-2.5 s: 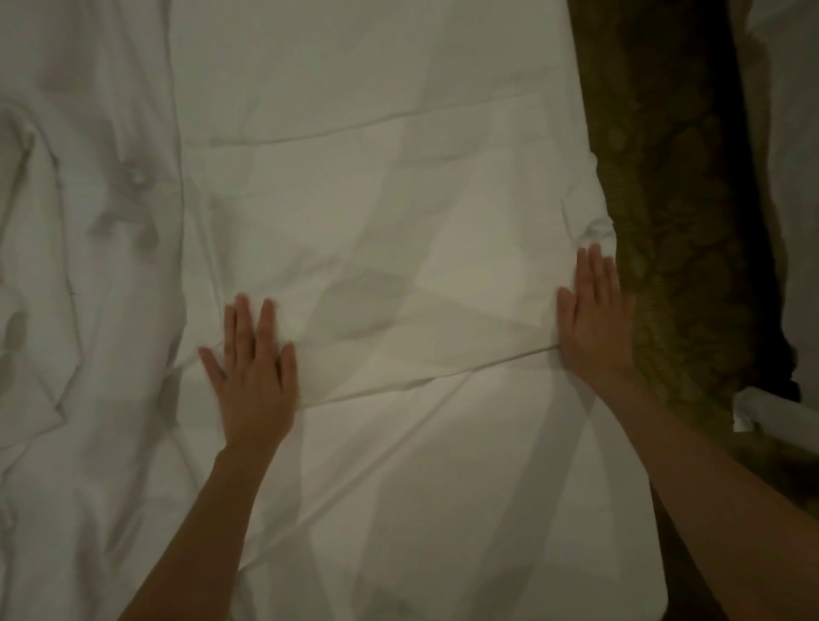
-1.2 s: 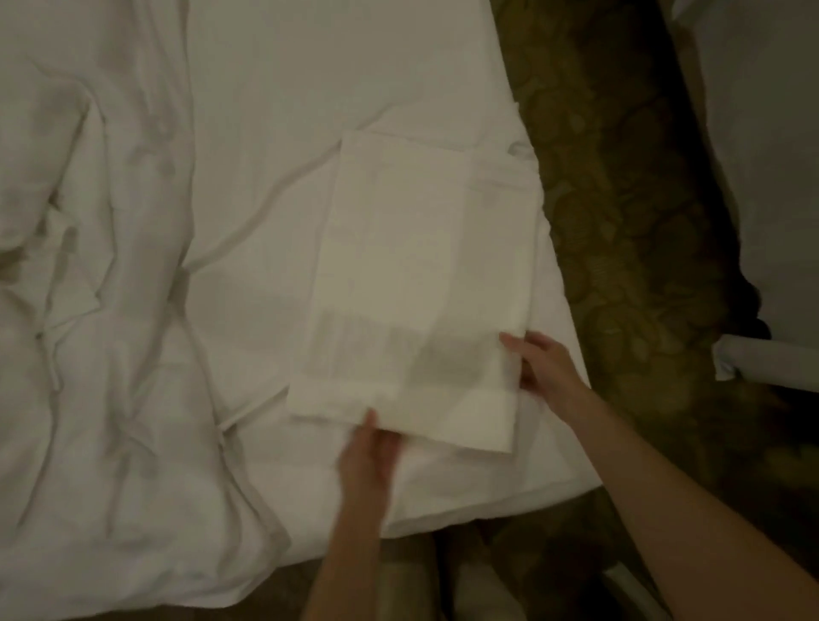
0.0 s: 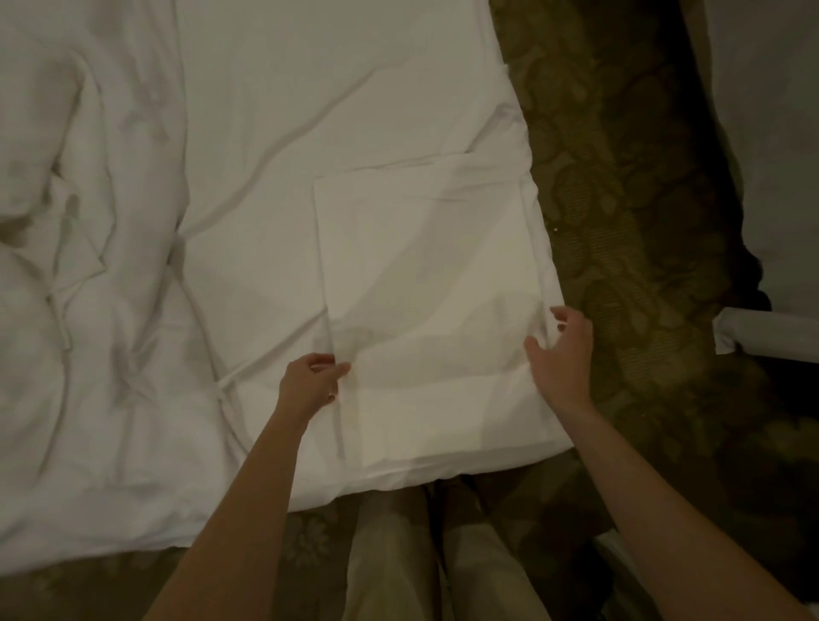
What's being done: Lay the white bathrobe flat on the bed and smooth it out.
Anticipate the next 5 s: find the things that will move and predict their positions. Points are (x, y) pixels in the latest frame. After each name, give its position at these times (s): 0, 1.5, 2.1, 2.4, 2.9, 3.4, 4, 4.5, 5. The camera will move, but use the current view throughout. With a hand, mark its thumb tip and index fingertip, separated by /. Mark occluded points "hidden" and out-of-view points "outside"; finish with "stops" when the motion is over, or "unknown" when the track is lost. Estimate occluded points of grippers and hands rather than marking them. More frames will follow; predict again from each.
white bathrobe cloth with label: (45, 230) (116, 225) (121, 213) (166, 226) (189, 235) (220, 266) (273, 269) (290, 267) (296, 264)
left hand: (348, 365)/(338, 362) (84, 368)/(42, 347) (31, 385)/(23, 395) (53, 387)/(50, 390) (175, 334)/(170, 334) (24, 352)/(40, 353) (264, 425)/(278, 428) (344, 403)/(351, 399) (256, 335)/(266, 334)
right hand: (526, 339)/(551, 310) (58, 273)/(66, 279) (199, 202)/(184, 199) (327, 193)/(303, 190) (289, 214)/(287, 238) (363, 213)/(355, 225) (466, 255)/(464, 270) (471, 237)/(479, 250) (364, 367)/(380, 374)

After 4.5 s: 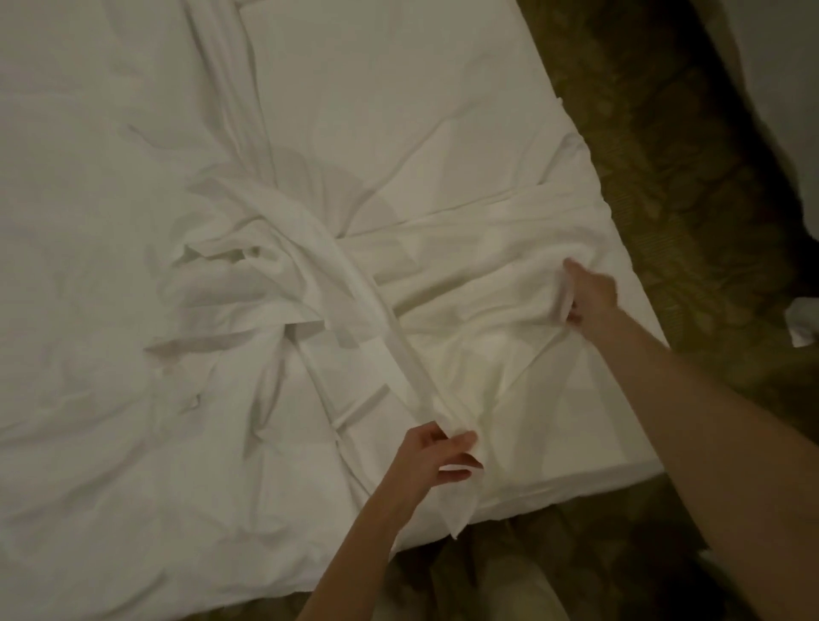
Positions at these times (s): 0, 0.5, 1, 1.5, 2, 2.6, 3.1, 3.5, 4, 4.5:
white bathrobe cloth with label: (371, 307) (363, 307) (301, 284) (258, 274) (240, 270) (250, 295) (239, 302) (213, 295) (247, 289) (161, 362)
left hand: (478, 436)/(479, 431) (383, 377)/(389, 375) (211, 333)/(211, 329) (179, 317)/(180, 324) (150, 387)/(131, 365) (203, 403)/(215, 393) (159, 429)/(172, 421) (172, 418)/(123, 395) (180, 386)/(188, 384) outside
right hand: (560, 261)/(563, 272) (472, 398)/(483, 402) (330, 312)/(351, 274) (309, 264)/(308, 246) (304, 178)/(301, 175) (246, 244)/(249, 191) (205, 191)/(206, 191) (175, 192)/(163, 141) (188, 420)/(190, 481) (51, 454)/(57, 486)

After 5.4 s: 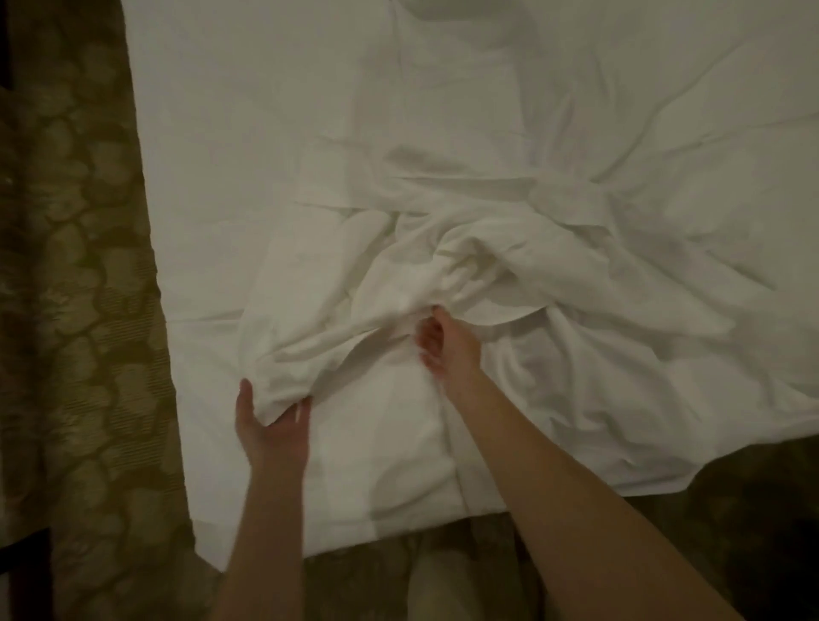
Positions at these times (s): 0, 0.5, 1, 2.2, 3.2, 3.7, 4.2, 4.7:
white bathrobe cloth with label: (461, 269) (497, 278) (528, 282) (544, 249) (622, 277) (610, 277) (545, 278) (503, 299)
left hand: (262, 378)/(270, 371) (491, 337)/(486, 342) (417, 361)/(412, 350) (624, 263)/(585, 272) (654, 366)/(636, 358) (550, 387)/(553, 383) (401, 429)/(406, 424) (291, 429)/(287, 424)
right hand: (429, 308)/(425, 321) (502, 349)/(500, 346) (590, 279)/(588, 270) (676, 215)/(664, 217) outside/(818, 337) (817, 341)/(795, 349) (770, 383)/(783, 395) (506, 271)/(511, 244)

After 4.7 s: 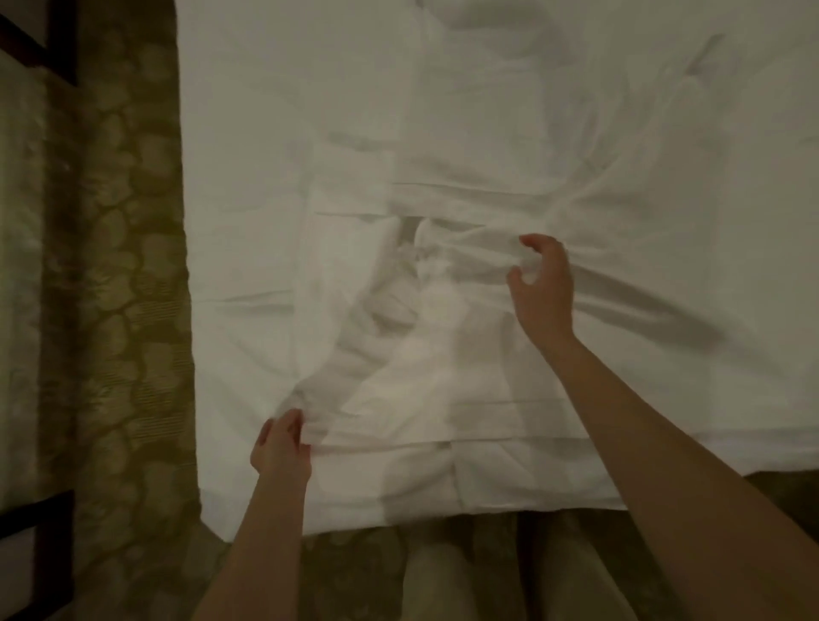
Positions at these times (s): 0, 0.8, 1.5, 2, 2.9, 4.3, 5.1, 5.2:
white bathrobe cloth with label: (512, 301) (495, 298) (489, 275) (496, 269) (492, 246) (598, 258) (608, 201) (618, 204)
left hand: (297, 409)/(294, 405) (324, 215)/(289, 184) (419, 159)/(398, 115) (390, 146)/(391, 125) (323, 95)/(321, 103) (634, 123)/(602, 128) (714, 63)/(707, 23) (730, 84)/(724, 44)
right hand: (513, 271)/(521, 246) (438, 168)/(436, 177) (432, 126)/(428, 91) (499, 106)/(515, 123) (504, 68)/(522, 73) (715, 32)/(721, 42) (774, 45)/(785, 53) (798, 34)/(804, 42)

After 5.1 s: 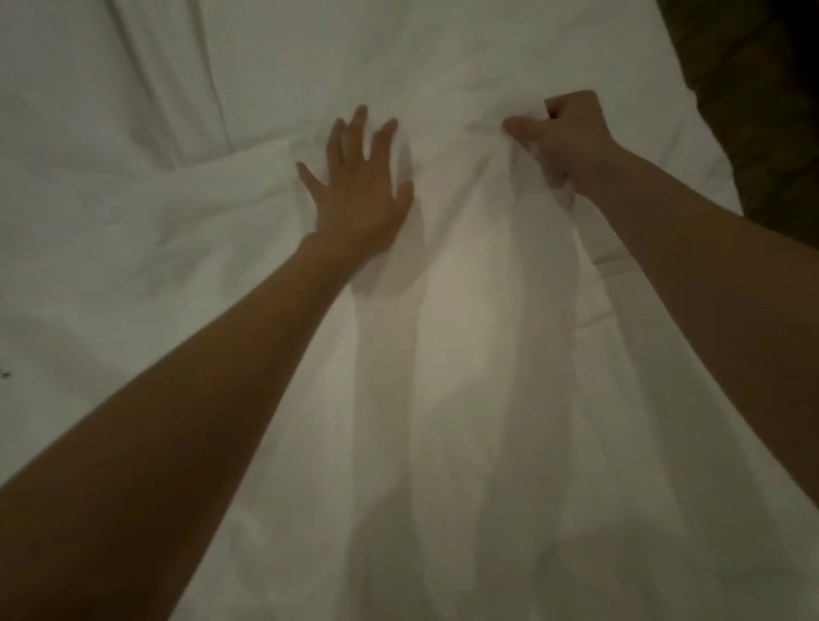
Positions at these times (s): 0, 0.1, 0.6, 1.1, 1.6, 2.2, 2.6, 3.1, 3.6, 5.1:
white bathrobe cloth with label: (320, 384) (335, 384) (305, 427) (290, 484) (141, 578) outside outside outside (9, 611) (35, 497)
left hand: (407, 180)/(387, 119) (439, 204)/(422, 144) (574, 390)/(564, 344) (644, 504)/(567, 441) outside/(298, 596) outside outside outside outside outside
right hand: (501, 126)/(518, 136) (525, 109)/(535, 121) (641, 237)/(639, 236) (572, 418)/(576, 427) (229, 538)/(225, 523) outside outside outside outside outside

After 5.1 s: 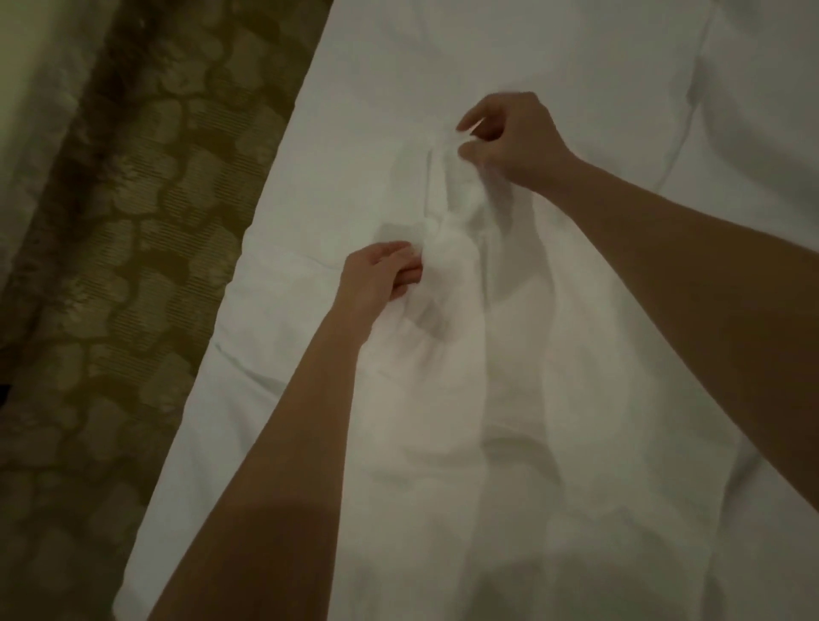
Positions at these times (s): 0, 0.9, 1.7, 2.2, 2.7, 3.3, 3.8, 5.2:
white bathrobe cloth with label: (525, 410) (507, 395) (518, 418) (529, 392) (516, 404) (514, 420) (522, 426) (549, 437)
left hand: (409, 251)/(414, 248) (423, 219)/(412, 204) (690, 254)/(672, 220) (663, 283)/(664, 229) (564, 404)/(565, 348) (375, 593)/(361, 532) (332, 592)/(306, 557) (306, 614)/(285, 576)
right hand: (466, 152)/(459, 136) (495, 146)/(494, 121) (772, 266)/(769, 258) (799, 207)/(805, 198) (713, 388)/(715, 382) outside outside outside

